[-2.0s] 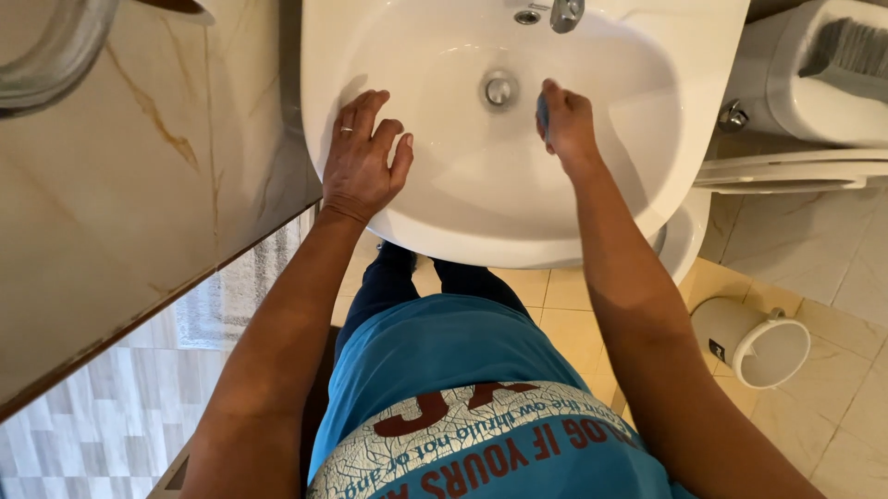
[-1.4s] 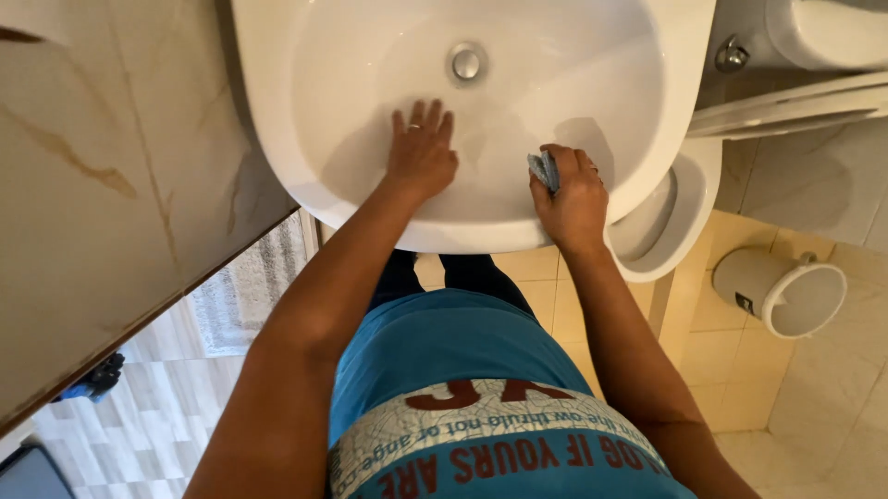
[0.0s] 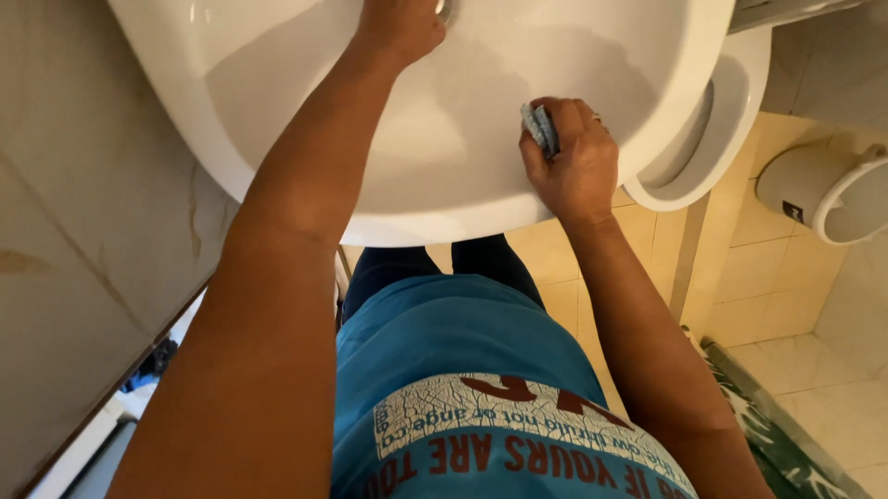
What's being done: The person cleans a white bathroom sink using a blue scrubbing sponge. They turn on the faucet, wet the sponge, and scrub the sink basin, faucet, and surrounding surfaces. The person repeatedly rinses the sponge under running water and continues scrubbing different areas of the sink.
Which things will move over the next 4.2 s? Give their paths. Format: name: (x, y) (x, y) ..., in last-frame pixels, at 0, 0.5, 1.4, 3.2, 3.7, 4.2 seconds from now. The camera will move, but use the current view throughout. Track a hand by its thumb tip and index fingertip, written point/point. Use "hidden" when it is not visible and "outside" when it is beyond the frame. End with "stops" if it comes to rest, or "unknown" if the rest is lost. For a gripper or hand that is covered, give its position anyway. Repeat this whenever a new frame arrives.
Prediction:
blue scrubbing sponge: (538, 128) (537, 124) (535, 121) (470, 173) (527, 200) (321, 218)
right hand: (529, 126)/(538, 107) (533, 127)/(539, 105) (531, 124)/(535, 103) (478, 188)/(459, 184) (540, 211)/(525, 206) (326, 232)/(308, 227)

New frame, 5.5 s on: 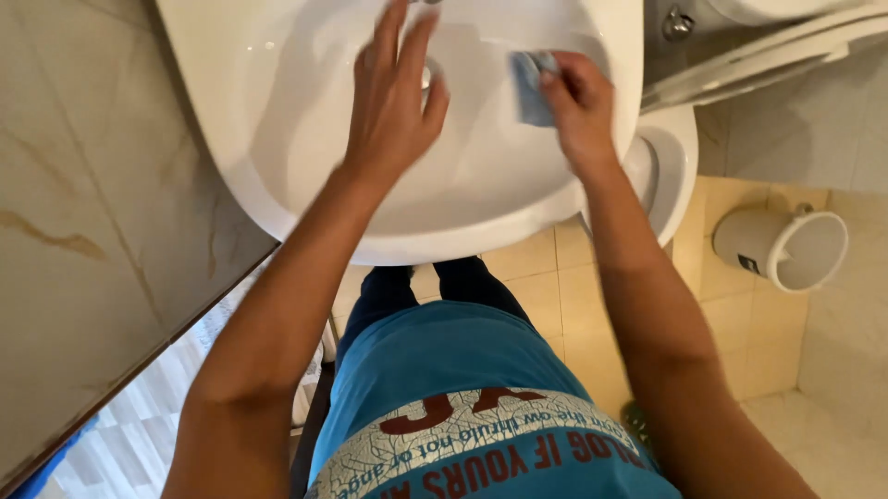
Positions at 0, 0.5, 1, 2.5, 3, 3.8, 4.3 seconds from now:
blue scrubbing sponge: (533, 87) (422, 53) (425, 48) (437, 27) (391, 20) (471, 38) (383, 29)
right hand: (545, 75)/(544, 62) outside/(397, 13) outside/(399, 12) (419, 51)/(426, 23) (372, 17)/outside outside/(458, 7) (399, 7)/outside

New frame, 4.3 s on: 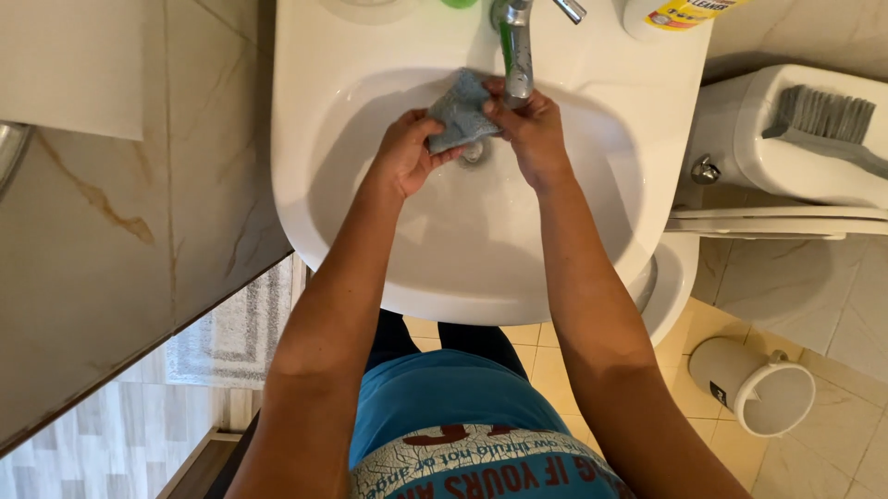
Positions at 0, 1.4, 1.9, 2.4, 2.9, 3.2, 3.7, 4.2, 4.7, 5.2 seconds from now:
blue scrubbing sponge: (462, 112) (457, 154) (481, 156) (474, 158) (491, 143) (491, 128) (487, 118) (498, 116) (494, 131) (517, 157)
left hand: (442, 127)/(442, 115) (457, 137)/(458, 126) (502, 111)/(492, 121) (498, 124)/(496, 127) (493, 123)/(500, 107) (491, 102)/(485, 100) (477, 100)/(470, 93) (505, 118)/(502, 100) (492, 133)/(490, 124) (544, 38)/outside
right hand: (483, 103)/(487, 90) (504, 66)/(461, 62) (530, 63)/(482, 47) (546, 62)/(492, 50) (556, 83)/(530, 62) (493, 137)/(497, 121) (498, 94)/(514, 97) (536, 98)/(514, 112) (496, 98)/(484, 92) (487, 122)/(499, 121)

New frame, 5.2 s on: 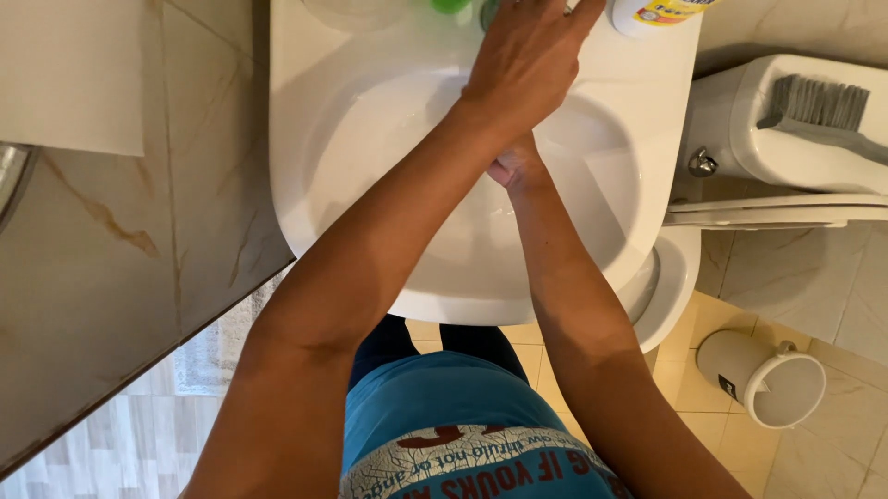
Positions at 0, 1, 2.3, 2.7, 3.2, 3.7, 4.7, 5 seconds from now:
blue scrubbing sponge: (517, 158) (565, 208) (454, 276) (376, 277) (552, 293) (628, 258) (569, 280) (715, 293)
left hand: (539, 41)/outside (511, 64)/(521, 76) (440, 264)/(432, 235) (379, 258)/(379, 264) (404, 249)/(405, 239) (516, 241)/(521, 207) (459, 258)/(458, 232) (668, 286)/(686, 243)
right hand: (486, 125)/(497, 124) (581, 170)/(566, 212) (457, 259)/(465, 258) (389, 303)/(380, 272) (537, 306)/(538, 288) (622, 282)/(633, 258) (562, 301)/(559, 287) (745, 303)/(746, 292)

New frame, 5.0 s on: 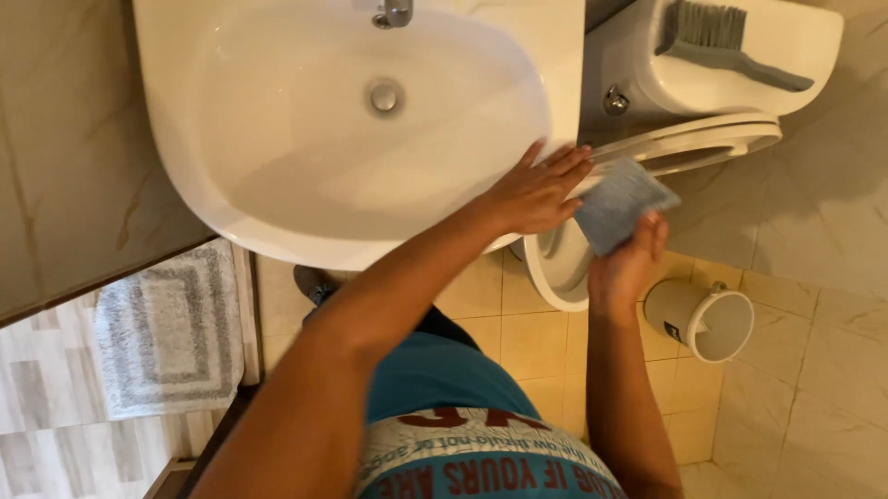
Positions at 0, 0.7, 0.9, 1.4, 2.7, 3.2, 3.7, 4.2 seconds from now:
blue scrubbing sponge: (622, 204) (486, 215) (378, 229) (295, 226) (448, 228) (561, 102) outside (395, 11)
left hand: (580, 206)/(594, 162) (331, 173)/(327, 174) (333, 166)/(320, 162) (278, 161)/(275, 133) (328, 189)/(318, 170) (327, 188)/(317, 173) (325, 186)/(313, 172) (322, 184)/(306, 172)
right hand: (647, 207)/(649, 199) (473, 237)/(469, 222) (387, 245)/(374, 232) (260, 288)/(259, 228) (424, 263)/(427, 243) (516, 139)/(559, 103) (460, 28)/outside (377, 29)/(380, 32)

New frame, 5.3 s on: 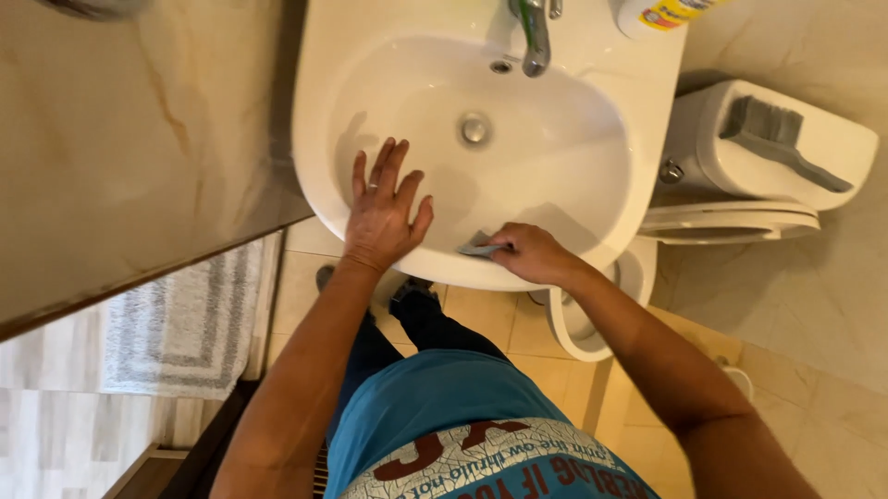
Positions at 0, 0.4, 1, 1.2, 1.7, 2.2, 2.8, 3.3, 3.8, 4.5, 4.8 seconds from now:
blue scrubbing sponge: (483, 248) (567, 103) (341, 145) (429, 230) (465, 243) (489, 239) (359, 115) (509, 192) (503, 105) (485, 113) (483, 77)
left hand: (430, 195)/(420, 174) (420, 193)/(411, 164) (417, 194)/(403, 155) (418, 195)/(407, 159) (419, 192)/(409, 162) (418, 191)/(403, 158) (415, 191)/(403, 156) (429, 179)/(429, 149) (551, 15)/outside (579, 1)/outside (470, 100)/(473, 51)
right hand: (491, 255)/(490, 251) (578, 113)/(577, 101) (356, 139)/(357, 118) (426, 243)/(422, 224) (471, 251)/(471, 242) (501, 246)/(499, 240) (358, 126)/(355, 116) (506, 189)/(512, 195) (526, 80)/(506, 71) (495, 74)/(501, 74) (478, 78)/(483, 67)

